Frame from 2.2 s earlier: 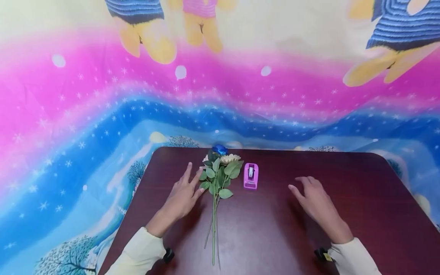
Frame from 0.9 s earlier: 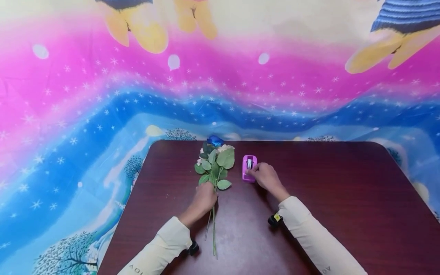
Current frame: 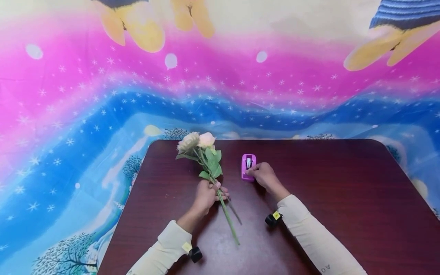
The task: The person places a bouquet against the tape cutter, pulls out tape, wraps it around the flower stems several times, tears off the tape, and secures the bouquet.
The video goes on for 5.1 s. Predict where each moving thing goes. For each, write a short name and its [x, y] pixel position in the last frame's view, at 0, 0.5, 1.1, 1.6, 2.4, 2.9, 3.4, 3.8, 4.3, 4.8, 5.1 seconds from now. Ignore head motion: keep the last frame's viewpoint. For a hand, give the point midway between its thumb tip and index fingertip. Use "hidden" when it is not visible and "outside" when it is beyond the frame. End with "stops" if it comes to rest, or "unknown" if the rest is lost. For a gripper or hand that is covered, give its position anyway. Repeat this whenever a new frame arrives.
bouquet of artificial flowers: [209, 170] [206, 174] [208, 176] [208, 175] [206, 183] [208, 180] [208, 180] [208, 178] [209, 177] [211, 176] [213, 175]
left hand: [222, 184] [226, 179] [230, 178] [230, 178] [238, 182] [235, 180] [233, 185] [235, 184] [237, 183] [238, 181] [241, 180]
right hand: [250, 174] [251, 174] [250, 187] [248, 193] [258, 190] [257, 189] [255, 175] [250, 174] stops

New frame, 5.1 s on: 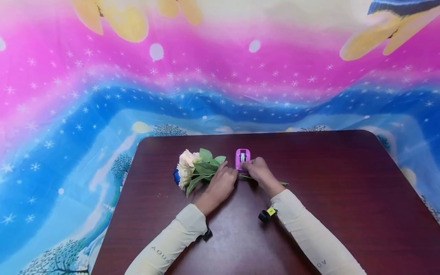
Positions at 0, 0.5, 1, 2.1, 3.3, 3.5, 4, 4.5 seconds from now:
bouquet of artificial flowers: [207, 172] [207, 172] [207, 172] [208, 171] [207, 179] stops
left hand: [236, 175] [236, 176] [236, 170] [239, 170] [239, 181] stops
right hand: [245, 168] [245, 164] [244, 167] [247, 183] stops

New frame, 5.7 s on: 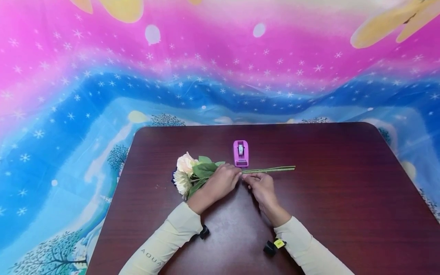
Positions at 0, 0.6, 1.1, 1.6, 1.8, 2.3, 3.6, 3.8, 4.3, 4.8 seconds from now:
bouquet of artificial flowers: [206, 175] [205, 175] [204, 175] [204, 175] [204, 175] [204, 175] [205, 167] stops

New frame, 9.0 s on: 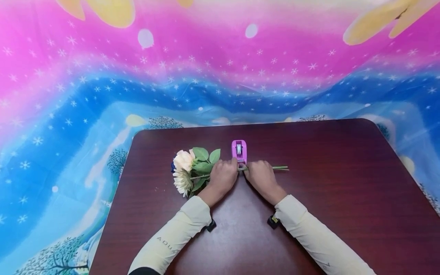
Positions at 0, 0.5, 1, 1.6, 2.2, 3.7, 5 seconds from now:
right hand: [251, 171] [252, 172] [252, 172] [251, 167] [248, 167] stops

